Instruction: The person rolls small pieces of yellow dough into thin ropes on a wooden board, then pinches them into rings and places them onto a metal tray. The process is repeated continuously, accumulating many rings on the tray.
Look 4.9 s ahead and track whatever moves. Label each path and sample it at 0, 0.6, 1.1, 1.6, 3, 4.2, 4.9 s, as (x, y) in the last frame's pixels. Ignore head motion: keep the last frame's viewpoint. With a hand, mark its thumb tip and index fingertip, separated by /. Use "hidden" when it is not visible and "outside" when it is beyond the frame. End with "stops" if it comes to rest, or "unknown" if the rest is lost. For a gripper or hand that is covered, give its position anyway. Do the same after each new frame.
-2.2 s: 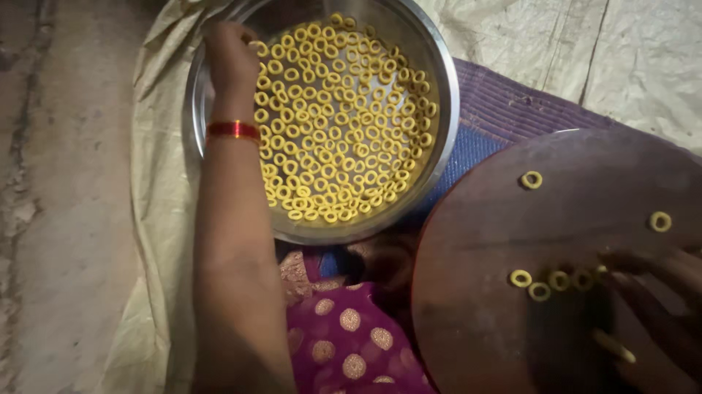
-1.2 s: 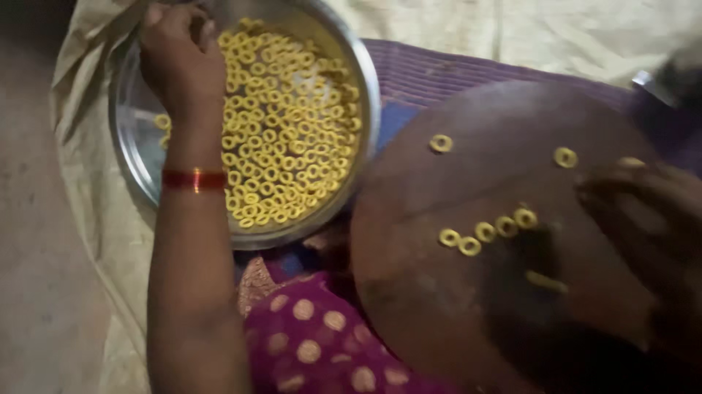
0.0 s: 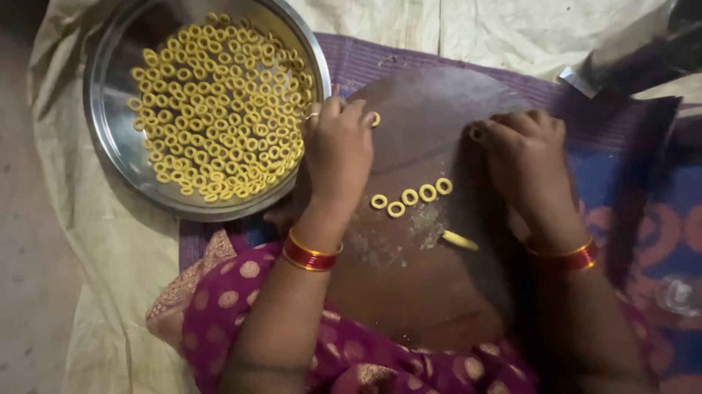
yellow dough ring: (373, 119) (405, 131) (421, 144) (422, 146) hidden hidden hidden
yellow dough ring: (477, 132) (482, 144) (487, 154) (482, 160) (438, 153) (410, 167) (387, 68)
left hand: (371, 117)/(361, 105) (409, 135)/(395, 131) (423, 143)/(420, 135) (421, 142)/(423, 136) (427, 159)/(422, 151) (281, 44)/(277, 32) (376, 83)/(376, 68)
right hand: (485, 137)/(476, 128) (487, 137)/(485, 140) (494, 144)/(486, 141) (485, 159)/(488, 160) (439, 162)/(438, 141) (415, 176)/(416, 155) (480, 147)/(476, 134)

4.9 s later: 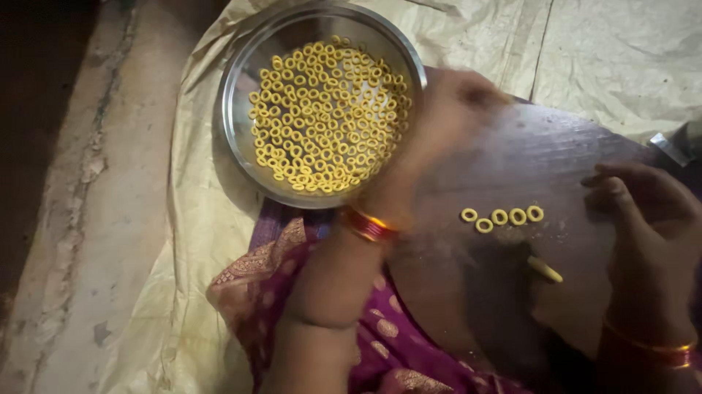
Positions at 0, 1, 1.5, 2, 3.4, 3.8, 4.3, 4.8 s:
yellow dough ring: (505, 100) (338, 62) hidden hidden hidden hidden hidden hidden
left hand: (499, 109)/(501, 96) (350, 72)/(338, 68) (517, 195)/(519, 198) (529, 193)/(531, 190) (338, 146)/(333, 146) (327, 137)/(322, 137) (327, 111)/(326, 110) (365, 71)/(362, 74)
right hand: (607, 180)/(602, 167) (638, 183)/(635, 174) (543, 211)/(541, 204) (551, 215)/(555, 205) (563, 187)/(562, 173) (565, 189)/(563, 176) (562, 188)/(558, 176) (562, 192)/(557, 181)

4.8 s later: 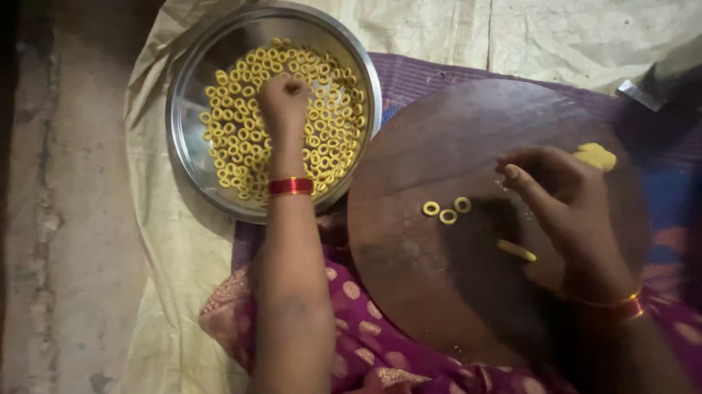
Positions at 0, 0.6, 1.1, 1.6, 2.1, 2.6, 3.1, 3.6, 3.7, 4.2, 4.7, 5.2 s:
yellow dough ring: (431, 208) (442, 202) (451, 197) hidden hidden hidden hidden hidden hidden hidden hidden hidden
yellow dough ring: (448, 217) (448, 217) (448, 217) (448, 217) (448, 217) (448, 217) (448, 217) (448, 217) (448, 217) (446, 209) (444, 201) hidden
yellow dough ring: (462, 205) (469, 201) (476, 197) (489, 174) hidden hidden hidden hidden hidden hidden hidden hidden
left hand: (306, 84)/(303, 87) (437, 188)/(439, 190) (441, 188)/(441, 182) (483, 174)/(485, 169) (282, 117)/(272, 120) (296, 138)/(289, 140) (317, 120)/(318, 117) (313, 96)/(311, 89) (333, 82)/(331, 76) (461, 202)/(461, 206) (444, 180)/(450, 163) (310, 131)/(312, 138)
right hand: (511, 172)/(505, 162) (475, 209)/(462, 198) (479, 200)/(487, 183) (490, 179)/(498, 171) (502, 171)/(500, 160) (497, 171)/(498, 161) (496, 167)/(496, 159) (500, 178)/(494, 169) (501, 177)/(498, 170) (537, 171)/(537, 161) (559, 168)/(556, 164) (562, 158)/(562, 151)

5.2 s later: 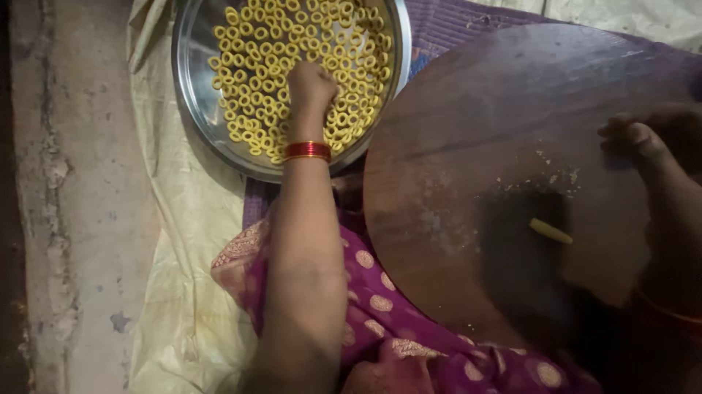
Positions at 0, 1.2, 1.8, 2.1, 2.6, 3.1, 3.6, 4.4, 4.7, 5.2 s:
round wooden board: (540, 188) (508, 188) (522, 172) (529, 157) (524, 156) (524, 165) (524, 166) (532, 158) (530, 160) (533, 164)
yellow dough rope: (551, 231) (551, 231) (551, 231) (551, 231) (544, 199) hidden hidden (552, 191) (539, 195) (521, 202)
left hand: (329, 81)/(330, 89) (400, 144)/(359, 137) (389, 124)/(390, 121) (393, 111)/(394, 117) (394, 102)/(397, 106) (399, 86)/(397, 107) (407, 88)/(404, 90) (412, 87)/(409, 92) (412, 85)/(412, 87) (417, 87)/(413, 96)
right hand: (633, 130)/(634, 120) (678, 173)/(697, 155) (676, 167)/(674, 148) (690, 149)/(687, 129) (535, 203)/(536, 183) (481, 219)/(519, 162) (467, 228)/(520, 152) (475, 244)/(507, 169) (485, 258)/(515, 179) (441, 126)/(476, 52)

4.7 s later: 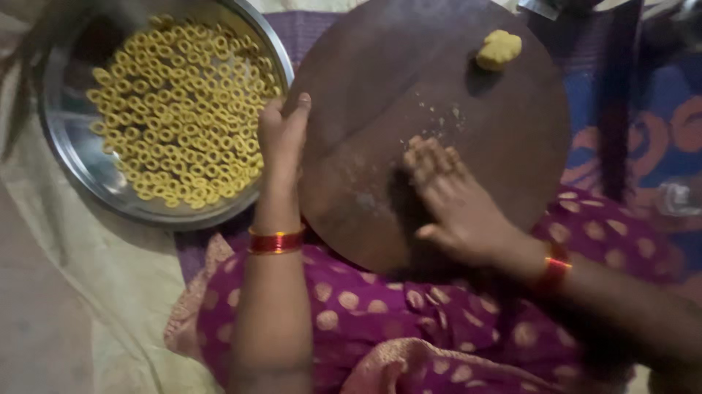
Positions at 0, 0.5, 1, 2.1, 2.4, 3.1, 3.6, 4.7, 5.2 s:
yellow dough rope: (440, 158) (430, 169) (422, 179) (433, 152) (425, 141) (418, 192) (411, 148) (416, 146) (424, 167)
left hand: (303, 94)/(305, 97) (308, 95)/(309, 105) (312, 94)/(309, 105) (313, 100)/(311, 106) (314, 99)/(312, 106) (313, 93)/(309, 101) (311, 94)/(310, 101) (297, 94)/(299, 123) (298, 89)/(299, 117)
right hand: (420, 228)/(420, 151) (341, 124)/(348, 50) (398, 210)/(406, 141) (354, 167)/(355, 100) (334, 134)/(340, 64) (396, 206)/(398, 145) (372, 134)/(366, 75) (373, 129)/(353, 82) (381, 174)/(369, 114)

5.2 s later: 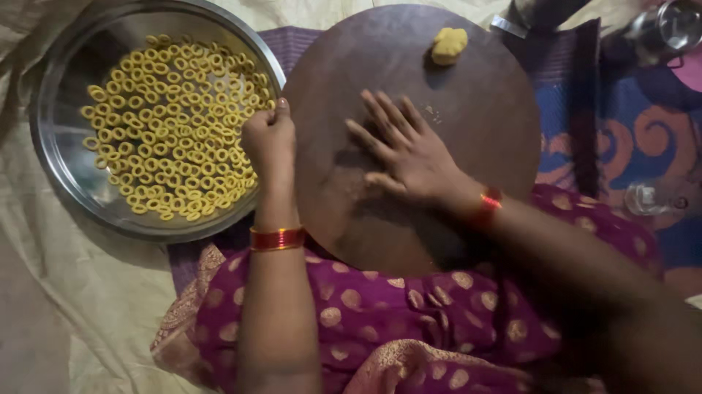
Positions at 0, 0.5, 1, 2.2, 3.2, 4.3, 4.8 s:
yellow dough rope: (405, 171) (413, 190) (404, 186) (406, 179) (399, 160) (379, 173) (409, 213)
right hand: (364, 177)/(353, 121) (405, 200)/(398, 146) (392, 184)/(378, 128) (334, 211)/(331, 142) (306, 166)/(305, 102) (346, 152)/(340, 92) (422, 236)/(413, 179)

